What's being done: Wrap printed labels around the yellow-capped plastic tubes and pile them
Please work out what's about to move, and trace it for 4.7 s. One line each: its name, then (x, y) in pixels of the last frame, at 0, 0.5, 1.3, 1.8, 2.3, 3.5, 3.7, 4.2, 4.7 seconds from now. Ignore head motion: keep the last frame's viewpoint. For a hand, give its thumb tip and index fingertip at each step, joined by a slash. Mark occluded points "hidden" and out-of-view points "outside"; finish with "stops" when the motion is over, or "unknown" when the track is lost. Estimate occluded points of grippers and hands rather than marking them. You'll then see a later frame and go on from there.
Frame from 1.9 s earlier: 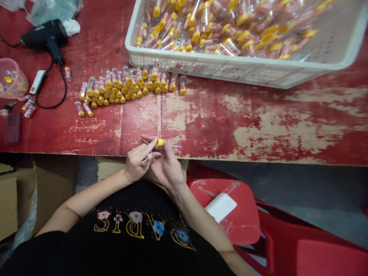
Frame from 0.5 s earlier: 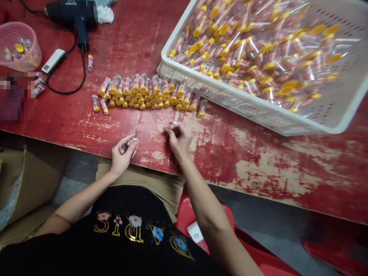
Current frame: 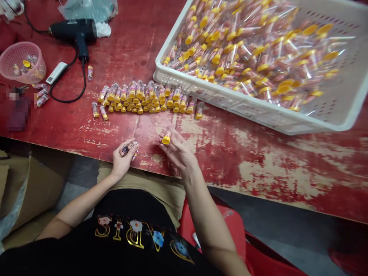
stack of printed labels: (129, 150) (138, 151) (166, 158) (167, 158) (156, 153) (167, 155) (155, 143) (149, 147) (149, 150)
yellow-capped clear tube: (167, 137) (189, 145) (184, 145) (185, 153) (201, 144) (202, 147) (189, 156) (178, 160) (180, 161)
left hand: (137, 146)/(135, 140) (147, 147)/(144, 141) (179, 157)/(175, 148) (180, 157)/(175, 148) (168, 150)/(164, 145) (180, 152)/(175, 145) (170, 140)/(161, 137) (160, 136)/(162, 137) (160, 139)/(161, 141)
right hand: (170, 135)/(167, 129) (195, 149)/(185, 135) (197, 142)/(181, 145) (184, 157)/(177, 148) (200, 146)/(199, 142) (206, 149)/(201, 141) (191, 156)/(187, 144) (175, 164)/(178, 155) (177, 167)/(182, 155)

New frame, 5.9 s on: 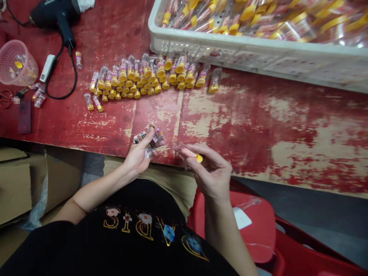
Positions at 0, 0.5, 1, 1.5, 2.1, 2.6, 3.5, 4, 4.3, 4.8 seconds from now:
stack of printed labels: (144, 141) (146, 142) (147, 142) (147, 142) (147, 140) (155, 147) (146, 141) (146, 142) (144, 140) (136, 136)
yellow-capped clear tube: (187, 153) (181, 154) (181, 153) (175, 153) (170, 148) (175, 144) (167, 138) (164, 138) (162, 136) (169, 102)
printed label sleeve: (158, 137) (164, 141) (167, 139) (163, 138) (161, 127) (172, 136) (165, 136) (163, 136) (161, 134) (167, 99)
left hand: (156, 129)/(157, 131) (159, 133)/(158, 134) (167, 137)/(163, 139) (164, 135)/(163, 137) (169, 140)/(164, 140) (177, 146)/(171, 151) (167, 141)/(155, 122) (169, 143)/(154, 122) (168, 144)/(152, 122) (143, 124)/(138, 116)
right hand: (185, 160)/(187, 148) (179, 161)/(182, 147) (178, 160)/(184, 147) (175, 160)/(182, 149) (177, 163)/(179, 146) (179, 155)/(182, 141) (177, 149)/(179, 142) (175, 147)/(177, 144) (172, 146)/(174, 139) (178, 106)/(177, 101)

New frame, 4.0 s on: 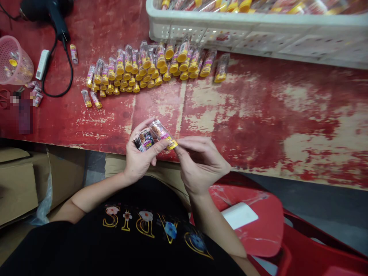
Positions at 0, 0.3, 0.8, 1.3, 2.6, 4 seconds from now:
stack of printed labels: (144, 140) (143, 138) (135, 133) (120, 130) (121, 122) (127, 136)
yellow-capped clear tube: (164, 135) (162, 133) (169, 96) (161, 50) stops
printed label sleeve: (162, 133) (160, 131) (167, 93) hidden hidden hidden
printed label sleeve: hidden hidden hidden hidden (141, 118) (146, 127)
left hand: (169, 141)/(153, 118) (167, 141)/(151, 119) (141, 121)/(137, 112) (126, 121)/(126, 117) (131, 107)/(131, 116) (149, 136)/(140, 112)
right hand: (175, 145)/(177, 141) (172, 143)/(174, 136) (178, 100)/(178, 94) outside unknown

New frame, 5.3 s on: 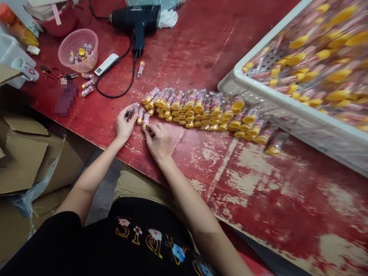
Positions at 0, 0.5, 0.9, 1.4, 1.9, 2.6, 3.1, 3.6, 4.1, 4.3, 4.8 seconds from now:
stack of printed labels: (131, 113) (130, 124) (179, 140) (187, 154) (190, 156) (196, 154) (202, 156) (204, 161) (209, 164) (207, 164) (210, 179)
yellow-capped clear tube: hidden hidden hidden (233, 170) (228, 174) (221, 178) (219, 178) (217, 181) (213, 183) (211, 182) (224, 179)
printed label sleeve: hidden hidden hidden (204, 149) (204, 154) (206, 153) (212, 150) (215, 152) (222, 157) (221, 157) (225, 175)
left hand: (139, 115)/(135, 108) (138, 121)/(137, 116) (196, 141)/(190, 136) (219, 156)/(199, 153) (216, 149)/(204, 154) (230, 158)/(210, 153) (243, 168)/(223, 155) (242, 173)/(220, 162) (242, 175)/(219, 167) (239, 176)/(216, 169) (245, 195)/(223, 186)
right hand: (146, 129)/(145, 127) (279, 77)/(268, 76) (265, 101)/(260, 99) (217, 160)/(217, 156) (233, 185)/(237, 168) (233, 200)/(255, 183) (231, 203)/(252, 190) (221, 200)/(245, 191) (219, 198)/(259, 188) (215, 198)/(254, 182) (231, 196)/(265, 189)

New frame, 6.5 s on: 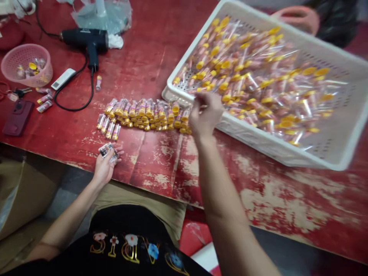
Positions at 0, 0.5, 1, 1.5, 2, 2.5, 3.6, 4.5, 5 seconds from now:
stack of printed labels: (108, 152) (133, 166) (111, 167) (108, 159) (116, 163) (118, 162) (115, 171) (140, 162) (158, 159)
yellow-capped clear tube: (116, 132) (116, 132) (116, 132) (123, 143) (130, 153) (131, 147) (127, 139) (120, 132) (120, 132)
yellow-capped clear tube: hidden hidden hidden (133, 148) (148, 154) (150, 173) (135, 149) (179, 171) (203, 173)
printed label sleeve: (116, 131) (116, 131) (116, 131) (123, 142) (130, 151) (130, 145) (126, 137) (120, 131) (120, 131)
printed label sleeve: hidden hidden hidden hidden hidden hidden hidden (160, 164) (184, 162)
left hand: (117, 149)/(116, 146) (143, 164)/(141, 161) (122, 160)/(119, 160) (121, 152)/(115, 161) (128, 156)/(130, 164) (128, 152)/(131, 162) (119, 162)/(123, 161) (157, 158)/(151, 157) (181, 157)/(168, 155)

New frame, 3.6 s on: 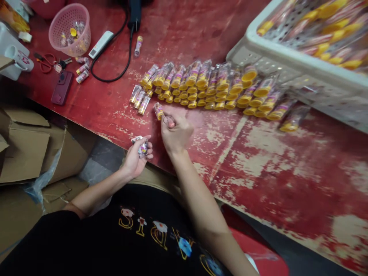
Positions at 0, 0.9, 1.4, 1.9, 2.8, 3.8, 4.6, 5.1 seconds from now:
stack of printed labels: (141, 146) (174, 137) (201, 136) (196, 130) (198, 129) (213, 145) (141, 136) (174, 136)
yellow-capped clear tube: (159, 112) (152, 102) stops
yellow-capped clear tube: (170, 123) (235, 155) (285, 162) (290, 167) hidden (292, 164) (161, 104) (163, 105)
printed label sleeve: (159, 110) (152, 101) stops
printed label sleeve: hidden (205, 140) (251, 142) (248, 136) (248, 139) (289, 156) (161, 103) (163, 104)
printed label sleeve: hidden hidden (202, 148) (202, 147) (207, 145) hidden (199, 148) (183, 142)
left hand: (148, 136)/(151, 137) (201, 135)/(189, 134) (244, 137)/(217, 134) (227, 123)/(213, 129) (231, 117)/(209, 130) (258, 154)/(234, 122) (146, 130)/(143, 126) (189, 138)/(182, 134)
right hand: (164, 117)/(160, 114) (202, 140)/(198, 141) (234, 140)/(224, 142) (242, 159)/(258, 142) unknown

